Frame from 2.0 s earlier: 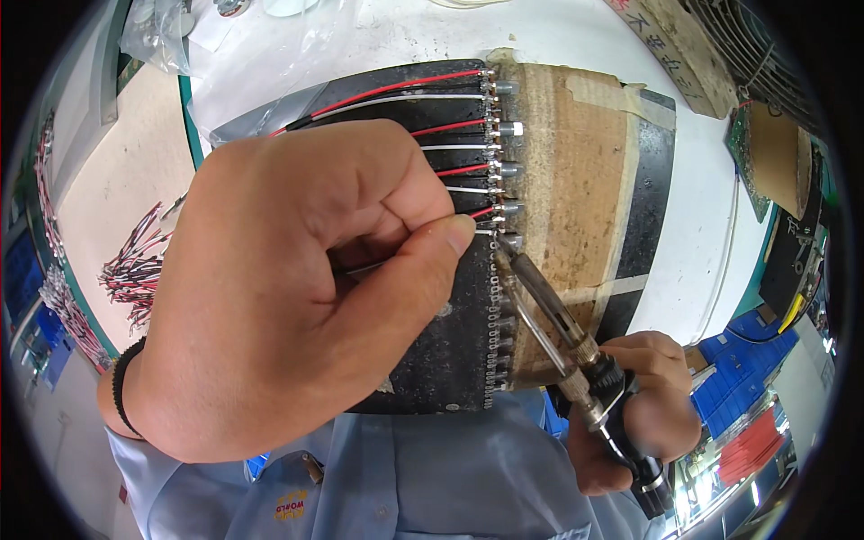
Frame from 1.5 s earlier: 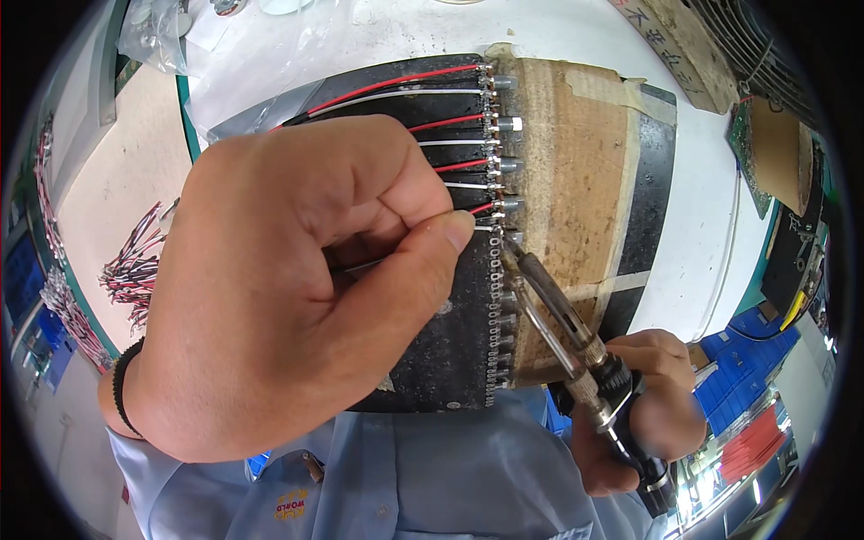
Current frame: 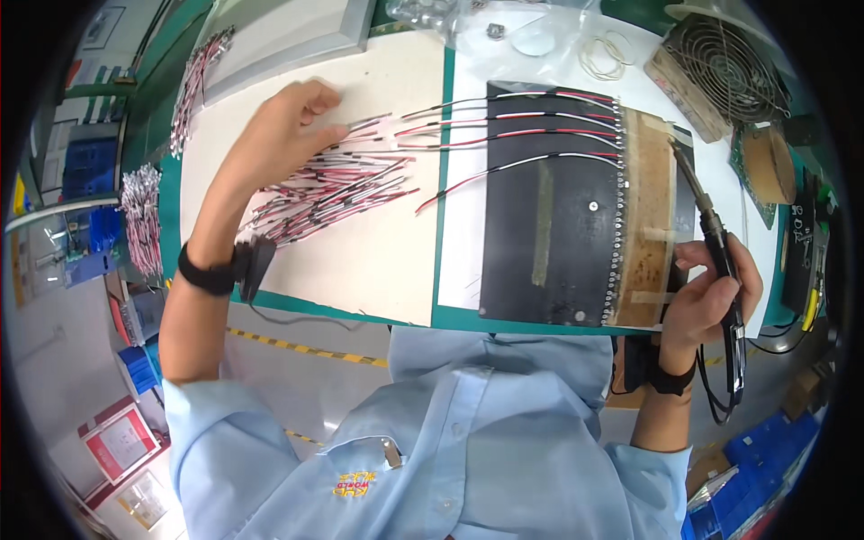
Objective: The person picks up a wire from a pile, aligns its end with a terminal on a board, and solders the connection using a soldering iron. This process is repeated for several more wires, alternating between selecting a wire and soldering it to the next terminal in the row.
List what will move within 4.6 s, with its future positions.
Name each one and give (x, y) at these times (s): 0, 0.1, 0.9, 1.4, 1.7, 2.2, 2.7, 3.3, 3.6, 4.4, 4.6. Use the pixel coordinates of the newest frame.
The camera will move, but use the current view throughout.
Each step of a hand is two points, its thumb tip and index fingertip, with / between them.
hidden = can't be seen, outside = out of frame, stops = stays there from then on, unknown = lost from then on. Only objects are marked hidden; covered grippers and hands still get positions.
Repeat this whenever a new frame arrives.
soldering iron: (717, 250) (718, 252) (649, 277) (689, 274) (690, 271) (709, 239) (684, 275) stops
red, white and black wire: (331, 135) (337, 132) (474, 298) (550, 291) (550, 284) (546, 183) (550, 173) (551, 183) stops
left hand: (342, 107)/(334, 100) (342, 125)/(332, 120) (512, 303)/(502, 295) (603, 299)/(596, 294) (600, 286)/(592, 285) (605, 186)/(592, 192) (599, 181)/(588, 186) (589, 189)/(579, 194) stops
right hand: (732, 282)/(732, 234) (732, 280)/(734, 233) (577, 308)/(634, 250) (627, 301)/(673, 245) (626, 295)/(671, 245) (653, 263)/(694, 225) (701, 366)/(717, 273) (680, 359)/(700, 274) (686, 351)/(699, 272) (699, 347)/(707, 275) (701, 352)/(705, 279)

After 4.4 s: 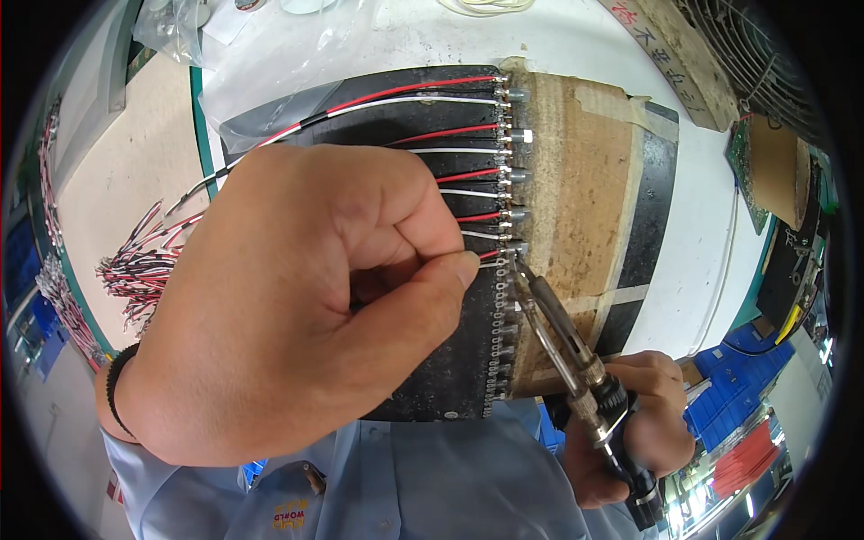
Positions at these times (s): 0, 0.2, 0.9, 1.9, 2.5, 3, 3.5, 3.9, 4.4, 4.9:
soldering iron: (602, 391) (602, 392) (603, 396) (593, 396) (608, 402) (587, 405) (585, 403) (588, 401) (616, 398) (663, 359)
red, white and black wire: (373, 286) (372, 285) (371, 283) (378, 293) (368, 289) (364, 288) (368, 290) (377, 297) (384, 283) (335, 248)
left hand: (443, 275)/(422, 285) (444, 277)/(424, 287) (454, 270)/(437, 287) (449, 271)/(434, 286) (447, 274)/(426, 289) (452, 282)/(436, 289) (438, 283)/(428, 292) (448, 282)/(439, 294) (439, 274)/(424, 287) (110, 234)/(98, 197)
right hand: (589, 506)/(639, 419) (590, 510)/(634, 421) (584, 514)/(641, 429) (568, 502)/(622, 425) (583, 515)/(635, 437) (565, 504)/(617, 435) (559, 506)/(613, 433) (566, 509)/(619, 433) (589, 514)/(651, 427) (633, 460)/(701, 340)

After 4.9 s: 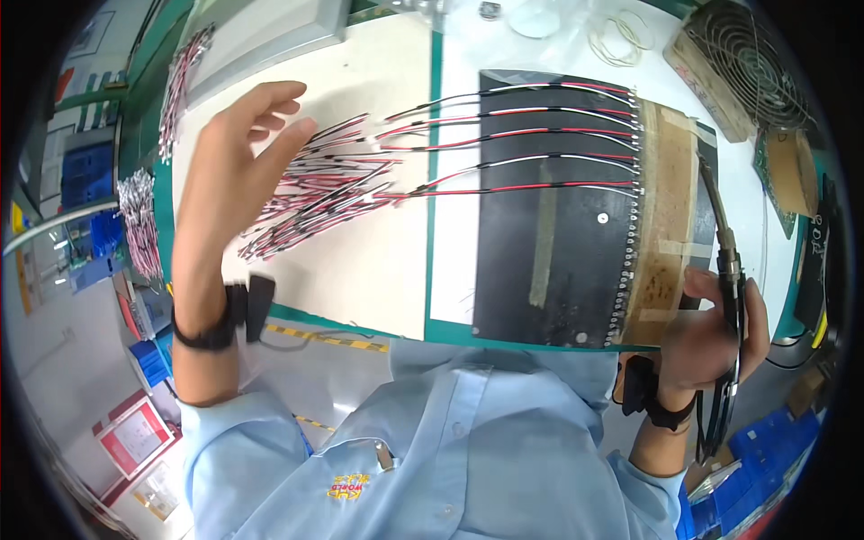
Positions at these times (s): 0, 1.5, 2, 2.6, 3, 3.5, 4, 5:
soldering iron: (729, 277) (708, 318) (712, 310) (712, 321) (704, 293) (731, 285) (694, 321) (688, 321)
red, white and black wire: hidden (521, 346) (544, 367) (542, 349) (542, 324) (537, 222) (552, 207) (554, 211)
left hand: (318, 111)/(315, 83) (570, 355)/(565, 348) (614, 367)/(598, 384) (592, 353)/(582, 343) (598, 329)/(578, 325) (602, 223)/(585, 231) (610, 212)/(595, 220) (605, 216)/(588, 225)
right hand: (727, 357)/(751, 273) (620, 354)/(689, 306) (622, 370)/(658, 353) (627, 360)/(697, 312) (625, 338)/(684, 291) (676, 324)/(737, 278) (685, 433)/(723, 333) (688, 423)/(716, 332)

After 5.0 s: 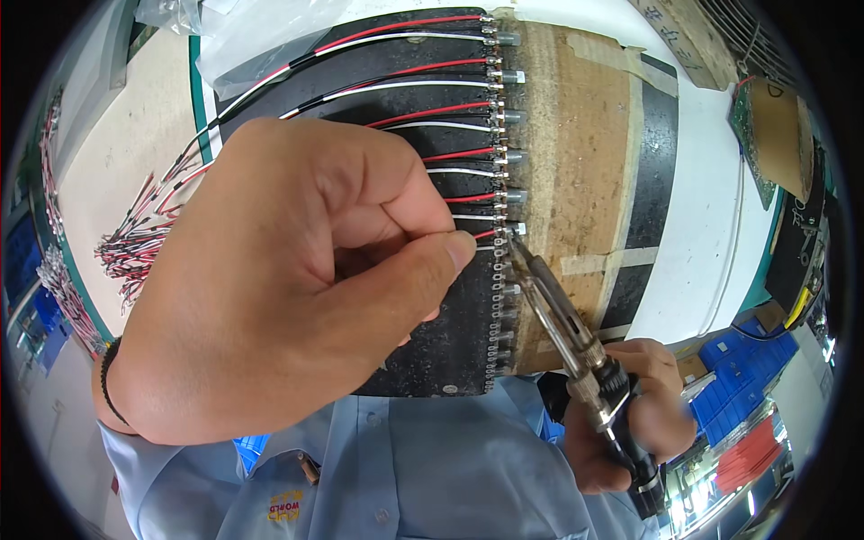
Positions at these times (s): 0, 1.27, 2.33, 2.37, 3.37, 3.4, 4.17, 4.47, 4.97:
soldering iron: (605, 375) (603, 380) (587, 389) (587, 389) (658, 346) (663, 341) (686, 332) (714, 384) (583, 539)
red, white and black wire: (362, 267) hidden (357, 277) (357, 278) (374, 239) (376, 235) (340, 203) stops
red, white and black wire: hidden hidden hidden hidden hidden hidden (109, 199) (48, 238) (59, 288)
right hand: (584, 505)/(639, 409) (591, 506)/(638, 410) (574, 500)/(622, 415) (575, 500)/(625, 415) (629, 463)/(692, 353) (630, 456)/(695, 345) (655, 383)/(712, 307) (647, 454)/(738, 359) (497, 531)/(598, 508)

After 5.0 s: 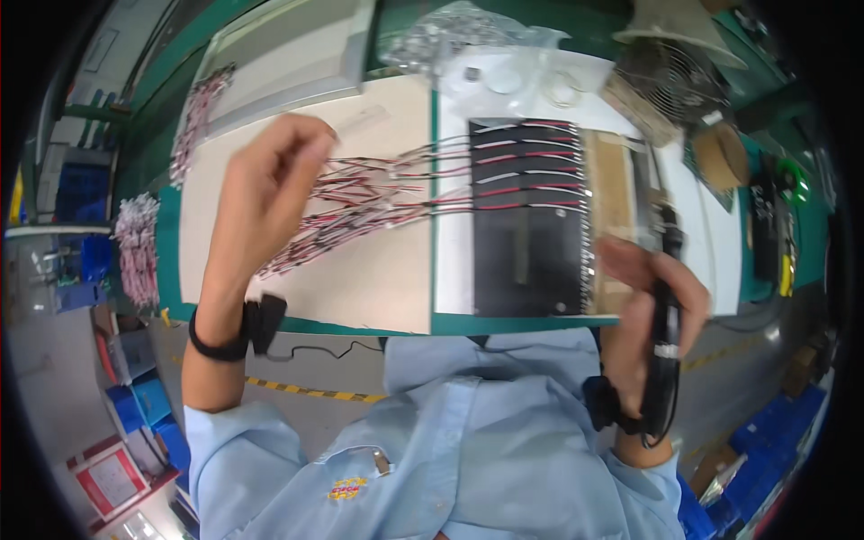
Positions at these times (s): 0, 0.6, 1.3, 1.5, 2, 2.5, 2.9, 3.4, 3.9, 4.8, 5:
soldering iron: (666, 277) (634, 291) (646, 267) (641, 268) (637, 276) (636, 268) (630, 270) (630, 272) (637, 270) (636, 261) (635, 259)
red, white and black wire: (313, 146) (510, 319) (530, 290) (518, 296) (514, 304) (513, 291) (513, 299) (509, 299) (511, 301) (514, 299) (513, 295)
left hand: (326, 153)/(327, 151) (553, 322)/(546, 321) (569, 292)/(564, 293) (563, 298)/(556, 304) (557, 306)/(548, 308) (553, 300)/(544, 295) (552, 309)/(543, 301) (553, 298)/(544, 291) (551, 306)/(546, 303) (554, 302)/(550, 295) (558, 298)/(554, 288)
right hand: (623, 303)/(657, 250) (579, 322)/(622, 277) (594, 302)/(635, 257) (588, 304)/(628, 260) (583, 312)/(623, 268) (580, 303)/(623, 258) (575, 318)/(621, 259) (574, 312)/(619, 265) (572, 315)/(622, 270) (576, 311)/(625, 257) (576, 306)/(625, 251)

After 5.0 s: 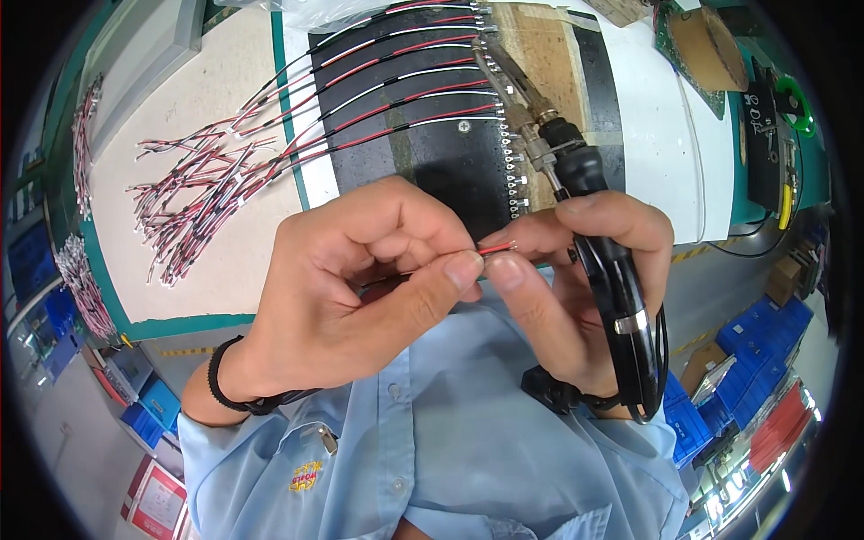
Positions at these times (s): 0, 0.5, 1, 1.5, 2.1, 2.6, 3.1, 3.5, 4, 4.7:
soldering iron: (591, 202) (601, 190) (635, 173) (617, 224) (600, 233) (616, 236) (602, 238) (605, 234) (614, 237) (605, 245)
red, white and black wire: (386, 282) (399, 259) (395, 169) (413, 152) (417, 161) (417, 164) (417, 162) (415, 167) stops
left hand: (461, 272)/(455, 256) (481, 238)/(464, 236) (470, 151)/(456, 161) (481, 145)/(467, 155) (476, 151)/(463, 162) (471, 149)/(462, 163) (474, 148)/(462, 162) (473, 151)/(459, 164) (473, 155)/(463, 165) (471, 163)/(464, 166)
right hand: (496, 276)/(571, 192) (510, 251)/(580, 176) (559, 232)/(614, 162) (654, 360)/(662, 227) (630, 350)/(643, 235) (654, 344)/(658, 240) (635, 346)/(640, 244) (646, 339)/(641, 235) (662, 346)/(656, 242) (645, 343)/(645, 250)

